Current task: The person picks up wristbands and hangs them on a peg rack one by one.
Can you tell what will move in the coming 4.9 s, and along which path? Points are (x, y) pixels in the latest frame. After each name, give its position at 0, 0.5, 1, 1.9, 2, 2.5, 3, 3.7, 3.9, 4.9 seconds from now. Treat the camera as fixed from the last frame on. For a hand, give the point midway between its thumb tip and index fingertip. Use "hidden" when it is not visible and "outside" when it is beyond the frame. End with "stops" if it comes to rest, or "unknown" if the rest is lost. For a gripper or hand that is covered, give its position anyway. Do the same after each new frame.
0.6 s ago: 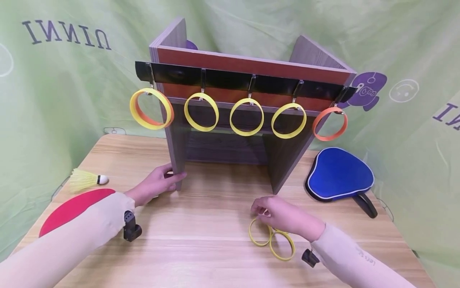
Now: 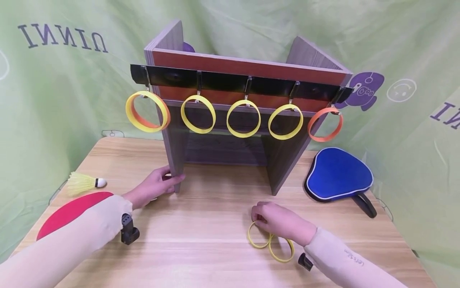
yellow wristband: (259, 234) (255, 230) (240, 219) (208, 164) (206, 154) (202, 116) (196, 110) (197, 116) stops
right hand: (258, 224) (256, 220) (250, 212) (224, 163) (223, 155) (217, 125) (210, 120) (212, 133) (217, 136) (274, 197)

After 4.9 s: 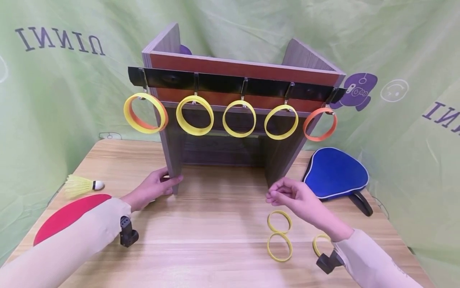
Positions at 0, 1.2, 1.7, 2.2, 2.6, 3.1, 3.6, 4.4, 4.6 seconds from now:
yellow wristband: (280, 222) (279, 223) (279, 220) (266, 210) (251, 192) (239, 152) (244, 117) (241, 119) (240, 119)
right hand: (271, 196) (285, 219) (286, 215) (277, 209) (264, 196) (254, 160) (255, 128) (251, 135) (251, 140)

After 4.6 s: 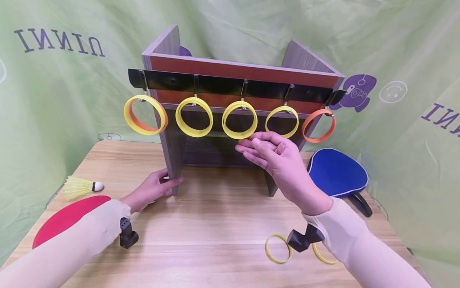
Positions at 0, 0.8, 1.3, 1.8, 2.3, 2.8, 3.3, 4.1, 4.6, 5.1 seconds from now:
yellow wristband: (278, 249) (278, 249) (278, 248) (279, 248) (279, 246) (270, 215) (273, 175) (287, 121) (284, 122) (280, 123)
right hand: (251, 141) (268, 213) (279, 241) (283, 239) (283, 238) (283, 217) (287, 180) (302, 132) (296, 133) (293, 139)

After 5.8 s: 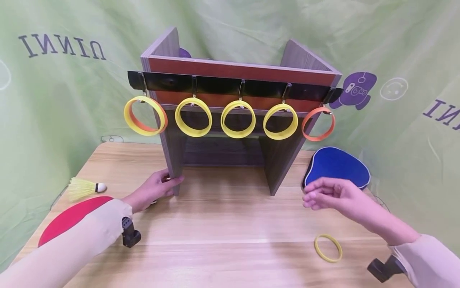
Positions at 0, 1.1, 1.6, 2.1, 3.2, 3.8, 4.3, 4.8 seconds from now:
yellow wristband: (328, 248) (329, 248) (327, 250) (325, 249) (303, 209) (311, 171) (324, 135) (323, 121)
right hand: (310, 196) (333, 239) (332, 243) (330, 242) (319, 215) (327, 180) (341, 144) (337, 131)

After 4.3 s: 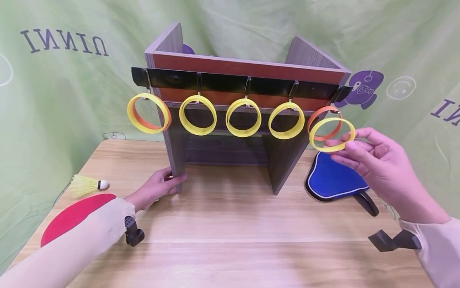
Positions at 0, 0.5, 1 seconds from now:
yellow wristband: (332, 134) (331, 121) (328, 124)
right hand: (348, 144) (344, 131) (340, 133)

